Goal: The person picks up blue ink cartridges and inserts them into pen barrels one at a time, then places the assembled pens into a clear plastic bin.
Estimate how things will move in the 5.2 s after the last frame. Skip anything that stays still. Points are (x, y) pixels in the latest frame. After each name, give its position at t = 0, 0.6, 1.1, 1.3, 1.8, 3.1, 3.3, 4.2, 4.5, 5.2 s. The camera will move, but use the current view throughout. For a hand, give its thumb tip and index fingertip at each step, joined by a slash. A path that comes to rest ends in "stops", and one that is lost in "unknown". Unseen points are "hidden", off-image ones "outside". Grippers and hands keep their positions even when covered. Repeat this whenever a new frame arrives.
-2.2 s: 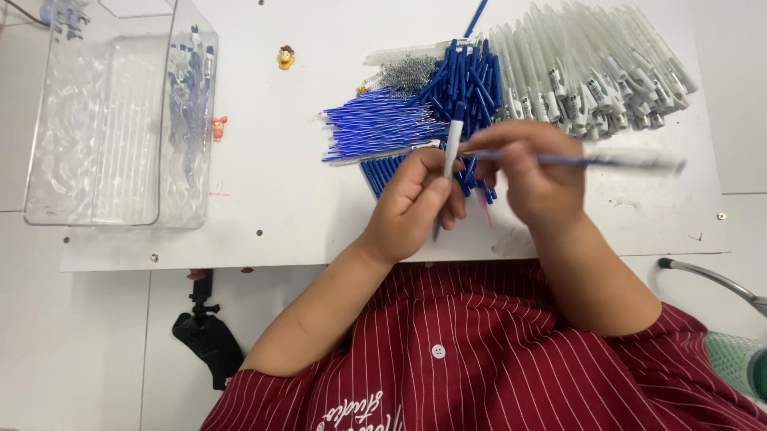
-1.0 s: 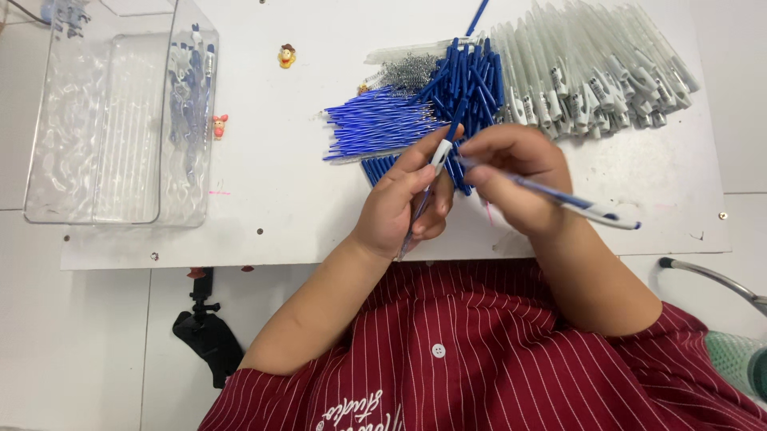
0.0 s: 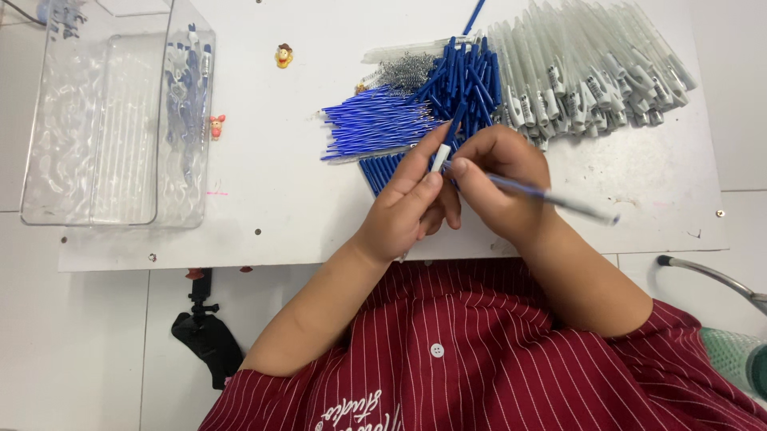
blue and white retractable pen: (536, 194) (627, 153) (631, 95) (489, 79) (469, 117) (629, 111) (496, 132) (585, 29) (593, 42) (670, 51)
clear pen barrel with white clip: (427, 194) (444, 197) (354, 128) (341, 127) (350, 142) hidden hidden hidden hidden hidden
dark blue pen plunger: (455, 125) (531, 116) (550, 45) hidden hidden hidden hidden hidden hidden hidden
blue ink cartridge: hidden hidden hidden hidden hidden (409, 123) (381, 119) hidden hidden hidden
left hand: (435, 176)/(447, 125) (451, 193)/(471, 157) (358, 103)/(369, 75) (342, 98)/(352, 74) (327, 104)/(343, 95) (381, 145)/(393, 138) (361, 138)/(374, 132) (351, 134)/(353, 116) (324, 118)/(324, 104) (167, 141)/(150, 157)
right hand: (443, 166)/(443, 164) (565, 89)/(548, 98) (533, 59)/(538, 52) (480, 55)/(493, 52) (448, 88)/(457, 63) (503, 41)/(494, 43) (428, 109)/(441, 117) (595, 40)/(578, 38) (571, 28)/(594, 13) (617, 39)/(628, 33)

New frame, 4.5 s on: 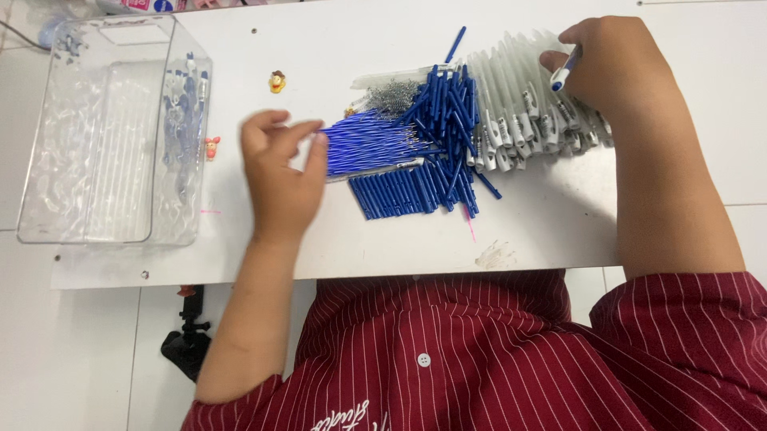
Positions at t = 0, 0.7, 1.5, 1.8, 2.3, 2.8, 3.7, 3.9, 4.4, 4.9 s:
blue and white retractable pen: (568, 66) (638, 74) (562, 167) (546, 157) (500, 179) (487, 179) (512, 165) (495, 173) (498, 177) (558, 120)
clear pen barrel with white clip: hidden hidden (411, 122) (428, 171) (401, 156) (403, 157) (387, 188) (390, 189) (391, 188) (348, 182)
dark blue pen plunger: hidden hidden hidden (465, 105) (398, 92) (402, 94) (417, 116) (419, 115) (420, 115) (471, 102)
left hand: (318, 136)/(318, 123) (166, 159)/(149, 174) (380, 197)/(395, 189) (426, 187)/(443, 170) (405, 161)/(414, 133) (409, 165)/(410, 130) (396, 195)/(413, 120) (398, 194)/(411, 120) (399, 197)/(410, 117) (361, 188)/(357, 116)
right hand: (547, 53)/(567, 40) (589, 63)/(599, 58) (478, 117)/(466, 92) (452, 121)/(437, 129) (420, 163)/(418, 134) (407, 165)/(406, 148) (446, 144)/(423, 120) (423, 159)/(415, 142) (442, 146)/(421, 135) (479, 89)/(473, 89)

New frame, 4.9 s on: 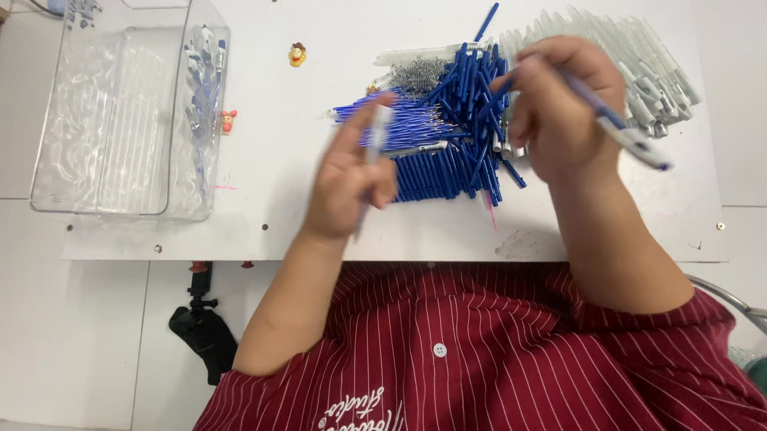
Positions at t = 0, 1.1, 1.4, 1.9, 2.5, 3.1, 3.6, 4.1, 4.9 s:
blue and white retractable pen: (599, 110) (389, 188) (435, 197) (643, 113) (653, 53) (622, 55) (538, 145) (451, 91) (711, 81)
clear pen barrel with white clip: (369, 165) (318, 150) (383, 156) (547, 69) hidden hidden hidden hidden hidden
blue ink cartridge: hidden hidden hidden (433, 152) (416, 150) (420, 145) (425, 141) (376, 125) hidden
left hand: (381, 172)/(383, 97) (314, 141)/(290, 89) (369, 131)/(358, 109) (418, 162)/(435, 169) (394, 152)/(407, 153) (400, 155)/(412, 158) (403, 151)/(412, 146) (371, 135)/(376, 121) (207, 143)/(167, 152)
right hand: (516, 73)/(509, 73) (362, 179)/(362, 152) (399, 171)/(384, 159) (568, 40)/(550, 56) (616, 33)/(632, 22) (602, 56)/(609, 52) (480, 132)/(480, 131) (455, 64)/(455, 74) (642, 70)/(639, 57)

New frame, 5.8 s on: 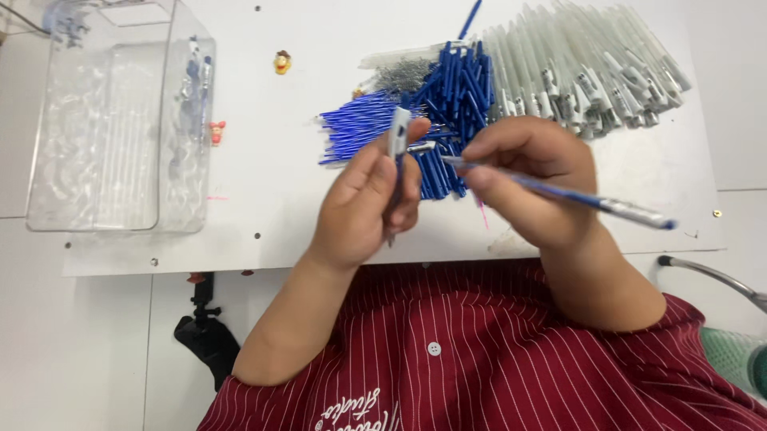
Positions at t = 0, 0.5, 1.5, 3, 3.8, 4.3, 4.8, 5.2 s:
blue and white retractable pen: (561, 194) (513, 208) (567, 157) (631, 154) (358, 208) (396, 221) (518, 176) (640, 138)
clear pen barrel with white clip: (395, 170) (417, 180) (421, 234) (391, 219) (291, 182) (321, 187) (452, 140) (554, 77)
dark blue pen plunger: hidden hidden (468, 160) (524, 139) hidden hidden hidden hidden
left hand: (392, 159)/(423, 124) (419, 181)/(430, 129) (432, 236)/(457, 162) (397, 217)/(408, 151) (295, 169)/(260, 125) (312, 163)/(284, 131) (381, 159)/(392, 162) (408, 180)/(419, 184)
right hand: (469, 171)/(467, 158) (438, 191)/(437, 174) (490, 126)/(477, 132) (543, 115)/(533, 112) (353, 189)/(345, 170) (366, 202)/(350, 172) (451, 134)/(447, 126) (565, 62)/(551, 67)

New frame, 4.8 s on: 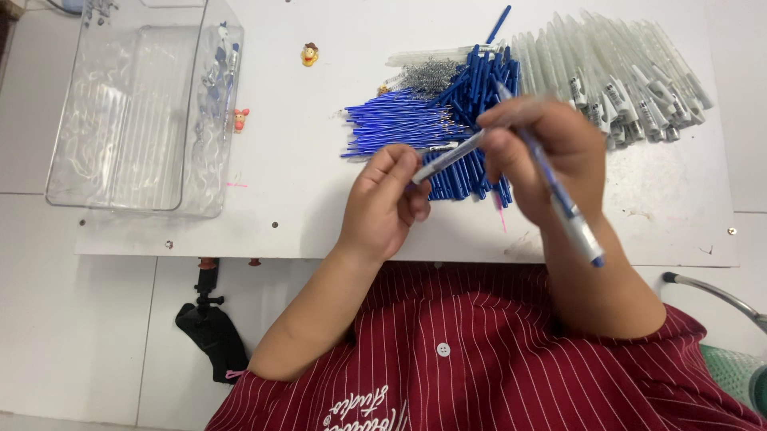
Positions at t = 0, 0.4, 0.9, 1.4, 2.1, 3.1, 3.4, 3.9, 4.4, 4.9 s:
blue and white retractable pen: (549, 177) (681, 145) (664, 25) (562, 67) (498, 175) (513, 112) (605, 124) (597, 140) (647, 181) (540, 210)
clear pen barrel with white clip: (482, 139) (597, 80) hidden hidden hidden hidden hidden hidden (245, 75) (433, 179)
blue ink cartridge: hidden (457, 170) (400, 131) (410, 136) (419, 151) hidden hidden hidden hidden hidden
left hand: (407, 154)/(416, 158) (433, 177)/(443, 181) (374, 146)/(383, 148) (382, 149)/(390, 153) (400, 161)/(408, 160) (198, 46)/(200, 37) (213, 121)/(173, 135) (203, 127)/(177, 142) (244, 105)/(254, 77) (435, 180)/(461, 152)
right hand: (484, 132)/(480, 123) (611, 66)/(594, 70) (619, 16)/(627, 25) (570, 68)/(575, 50) (445, 154)/(442, 157) (479, 81)/(482, 63) (550, 92)/(557, 85) (552, 100)/(554, 96) (588, 124)/(546, 92) (462, 187)/(459, 164)

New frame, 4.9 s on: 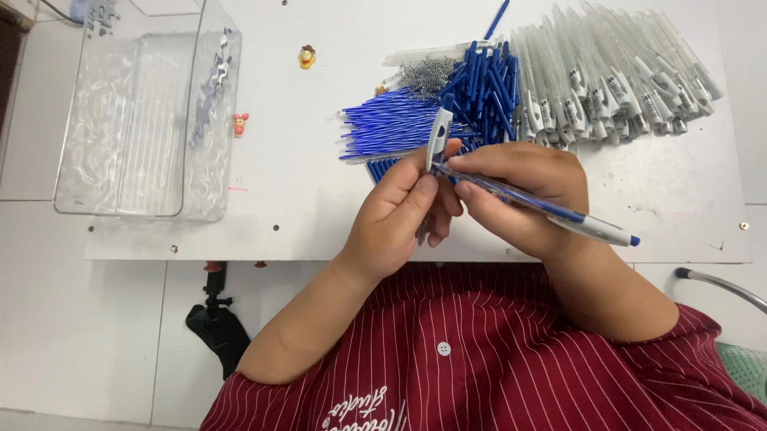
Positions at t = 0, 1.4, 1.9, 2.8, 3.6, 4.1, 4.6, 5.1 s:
blue and white retractable pen: (539, 207) (553, 206) (531, 222) (610, 139) (359, 196) (410, 220) (599, 161) hidden
clear pen barrel with white clip: (430, 177) (416, 211) (421, 219) (351, 210) (306, 188) (350, 164) (494, 114) (628, 56)
dark blue pen plunger: hidden (459, 133) (458, 136) (497, 121) hidden hidden hidden hidden
left hand: (432, 179)/(458, 149) (422, 217)/(448, 146) (432, 228)/(448, 147) (364, 212)/(358, 144) (310, 185)/(284, 124) (346, 150)/(317, 112) (422, 152)/(437, 147) (414, 163)/(427, 160)
right hand: (459, 185)/(455, 162) (474, 182)/(461, 161) (463, 182)/(445, 177) (497, 111)/(500, 99) (368, 174)/(357, 161) (391, 195)/(373, 181) (504, 96)/(498, 98) outside/(695, 21)

